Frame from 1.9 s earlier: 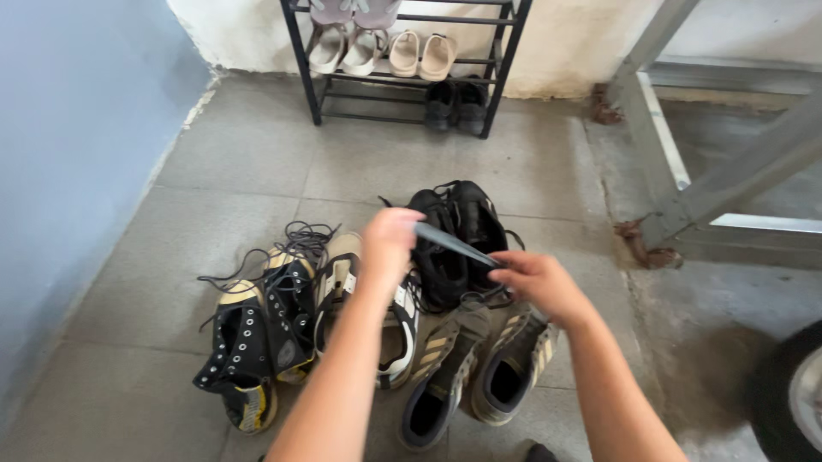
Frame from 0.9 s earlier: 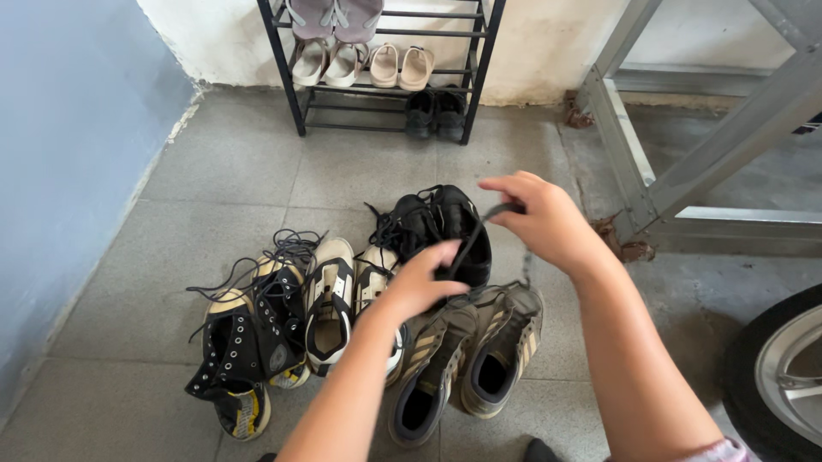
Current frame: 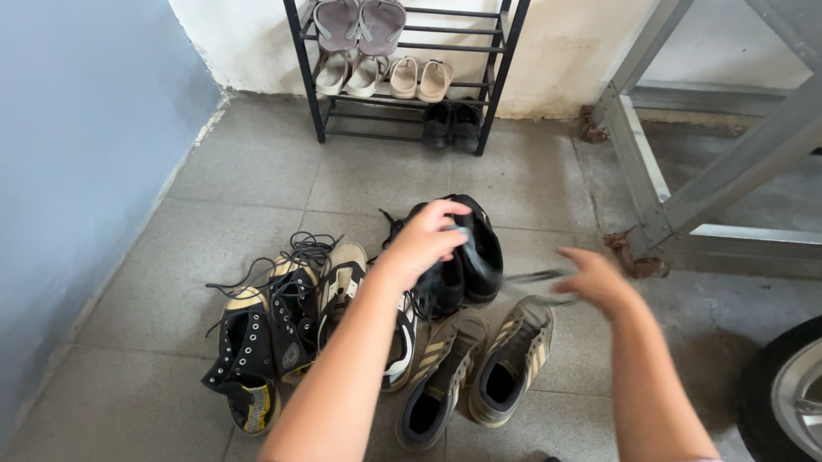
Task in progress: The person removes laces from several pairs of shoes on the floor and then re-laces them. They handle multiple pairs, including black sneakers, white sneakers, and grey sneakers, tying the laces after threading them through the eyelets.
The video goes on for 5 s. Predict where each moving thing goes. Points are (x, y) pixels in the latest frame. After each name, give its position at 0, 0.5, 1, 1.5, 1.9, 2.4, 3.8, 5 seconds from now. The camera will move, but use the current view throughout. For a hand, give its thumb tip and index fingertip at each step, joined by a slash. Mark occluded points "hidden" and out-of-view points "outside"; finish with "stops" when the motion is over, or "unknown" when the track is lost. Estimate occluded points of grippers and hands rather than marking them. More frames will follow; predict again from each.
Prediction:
grey shoelaces: (495, 269) (459, 235) (532, 287) (550, 378) (560, 388) (580, 359) (580, 326) (580, 326)
grey striped sneaker, left foot: (439, 379) (439, 379) (439, 379) (464, 362) (484, 339) (502, 323) (500, 309) (493, 319)
grey striped sneaker, right foot: (512, 361) (512, 361) (512, 361) (511, 357) (523, 348) (541, 332) (545, 327) (546, 312)
left hand: (461, 238)/(465, 214) (420, 200)/(421, 180) (455, 337)/(458, 318) (445, 349)/(448, 348) (467, 326)/(469, 326) (484, 323)/(482, 305) (542, 329)/(547, 315) (446, 277)/(451, 266)
right hand: (554, 289)/(559, 246) (488, 261)/(483, 268) (543, 250)/(534, 259) (521, 320)/(526, 329) (527, 345)/(537, 340) (563, 312)/(564, 322) (549, 332)/(550, 325) (480, 286)/(481, 277)

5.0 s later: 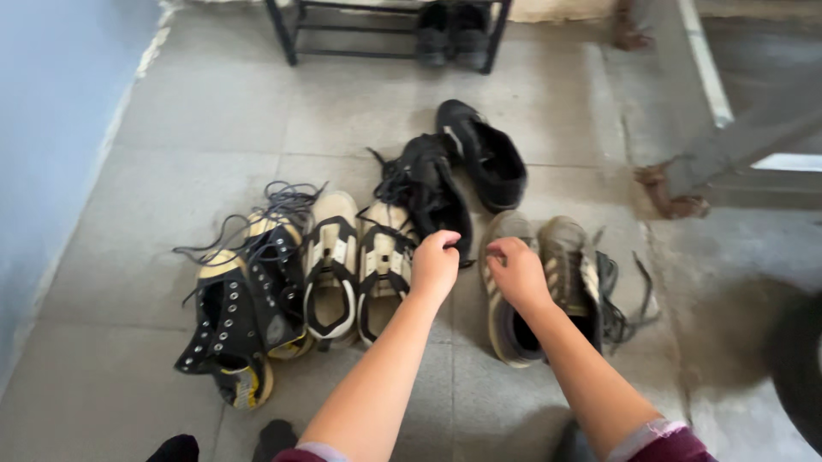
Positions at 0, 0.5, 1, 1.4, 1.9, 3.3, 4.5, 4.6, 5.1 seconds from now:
flat black shoelaces: (394, 182) (407, 194) (419, 224) (429, 210) (445, 228) (492, 159) (406, 192) (406, 191) (424, 195)
left hand: (450, 247)/(455, 234) (400, 213)/(403, 205) (390, 186)/(394, 182) (413, 190)/(407, 175) (396, 231)/(403, 233) (421, 221)/(417, 222) (396, 168)/(391, 164) (399, 170)/(396, 170) (401, 161)/(397, 151)
right hand: (491, 258)/(492, 247) (428, 212)/(424, 196) (438, 266)/(434, 263) (440, 178)/(431, 198) (501, 145)/(486, 156) (464, 128)/(467, 139) (455, 200)/(456, 189) (458, 202)/(457, 192) (453, 179)/(452, 182)

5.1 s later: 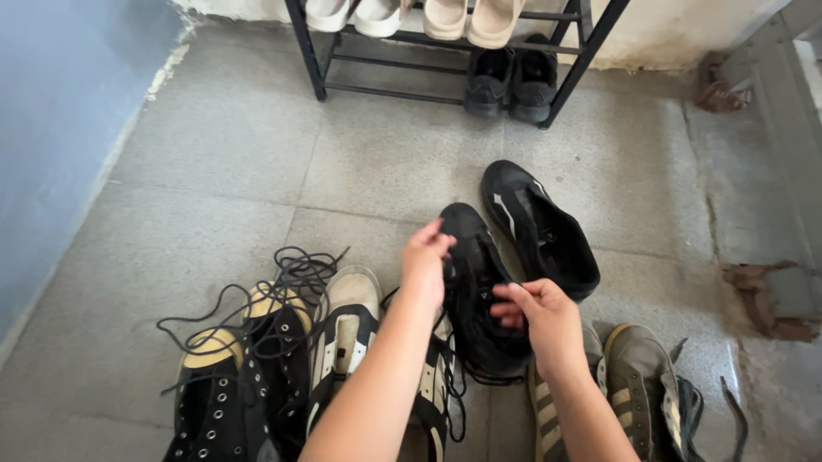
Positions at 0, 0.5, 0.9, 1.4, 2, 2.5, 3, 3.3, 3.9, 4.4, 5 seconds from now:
flat black shoelaces: (469, 276) (499, 283) (576, 282) (541, 277) (528, 309) (534, 301) (527, 295) (549, 303) (657, 281) (614, 280) (640, 266)
left hand: (447, 239)/(441, 222) (502, 295)/(494, 266) (501, 296)/(495, 286) (522, 299)/(524, 274) (531, 297)/(534, 288) (507, 327)/(510, 300) (420, 276)/(421, 268) (416, 280)/(399, 252) (424, 291)/(419, 280) (558, 300)/(546, 289) (772, 256)/(738, 244)
right hand: (519, 286)/(514, 287) (510, 262)/(501, 257) (745, 238)/(737, 236) (587, 280)/(580, 278) (500, 314)/(507, 311) (531, 290)/(533, 309) (575, 288)/(565, 295) (586, 283)/(578, 291) (805, 241)/(788, 256) (618, 260)/(610, 264) (544, 316)/(555, 245)

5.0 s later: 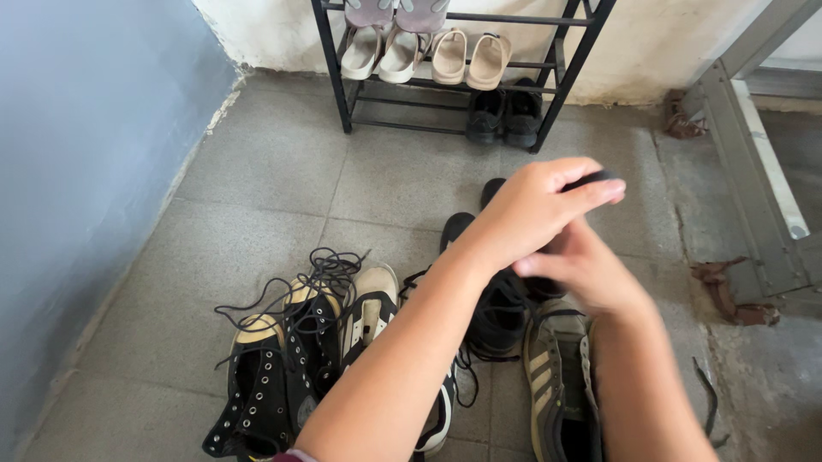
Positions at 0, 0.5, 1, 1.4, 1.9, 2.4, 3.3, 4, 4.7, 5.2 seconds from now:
black sneaker, left foot: (488, 289) (488, 289) (488, 289) (488, 289) (488, 289) (484, 273) (472, 234) (470, 242) stops
flat black shoelaces: (572, 212) (477, 224) (519, 249) (573, 219) (541, 251) (549, 253) (519, 248) (567, 244) (560, 259) (560, 259)
thin black shoelaces: (464, 366) (464, 366) (464, 366) (464, 366) (464, 366) (464, 366) (464, 366) (464, 366) (454, 253) (397, 327)
left hand: (619, 181)/(617, 186) (333, 174)/(341, 180) (513, 295)/(491, 231) (512, 230)/(512, 234) (526, 220)/(526, 227) (496, 298)/(487, 273) (471, 246)/(480, 211) (548, 249)/(554, 228) (417, 305)/(417, 302) (405, 287)/(403, 285)
right hand: (518, 259)/(526, 215) (552, 243)/(549, 229) (523, 245)/(517, 203) (637, 213)/(644, 187) (513, 288)/(515, 235) (543, 277)/(551, 267) (516, 277)/(520, 274) (568, 255)/(584, 241) (440, 309)/(446, 301) (461, 289)/(457, 292)

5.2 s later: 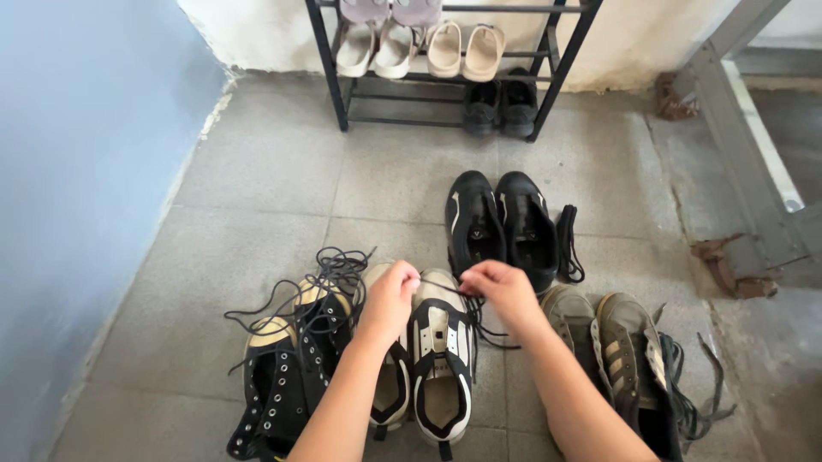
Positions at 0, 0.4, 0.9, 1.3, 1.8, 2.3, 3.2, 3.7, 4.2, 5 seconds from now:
thin black shoelaces: (450, 293) (463, 295) (450, 301) (440, 368) (429, 308) (387, 273) (417, 318) (424, 313) (435, 306) (404, 307)
left hand: (414, 279)/(411, 277) (414, 232)/(412, 225) (387, 281)/(388, 269) (336, 249)/(347, 232) (378, 271)/(383, 267) (221, 241)/(219, 233) (417, 291)/(404, 289) (427, 282)/(424, 281) (440, 310)/(440, 309) (381, 250)/(397, 254)
right hand: (468, 277)/(464, 281) (487, 254)/(480, 243) (523, 257)/(520, 263) (523, 265)/(511, 271) (500, 296)/(490, 279) (573, 250)/(577, 256) (426, 293)/(419, 300) (431, 313)/(426, 315) (454, 287)/(448, 287) (433, 307)/(422, 308)

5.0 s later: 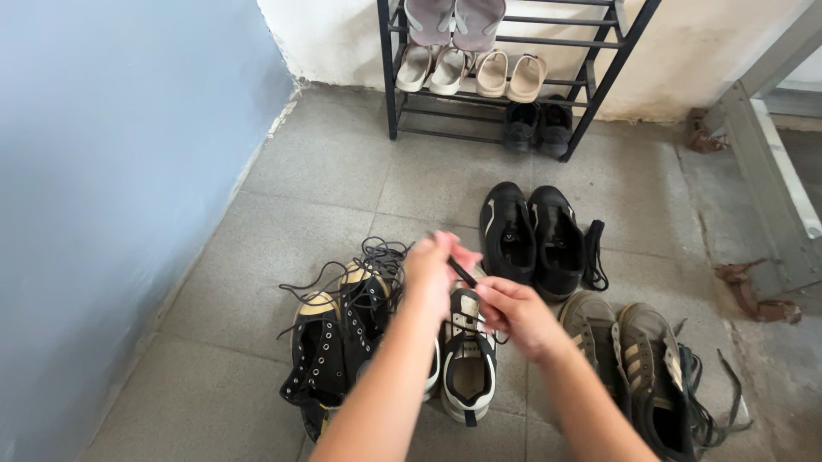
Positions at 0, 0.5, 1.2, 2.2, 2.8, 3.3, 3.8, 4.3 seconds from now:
thin black shoelaces: (465, 276) (506, 305) (510, 276) (507, 265) (485, 272) (536, 320) (526, 368) (527, 388)
left hand: (438, 235)/(451, 242) (496, 303)/(500, 250) (515, 274)/(515, 248) (478, 240)/(475, 253) (451, 205)/(453, 218) (511, 323)/(502, 330) (454, 358)/(466, 325) (470, 378)/(473, 347)
right hand: (484, 286)/(473, 287) (505, 284)/(498, 272) (517, 261)/(506, 238) (580, 286)/(571, 277) (489, 288)/(480, 292) (559, 279)/(548, 290) (525, 336)/(518, 344) (517, 361)/(519, 363)

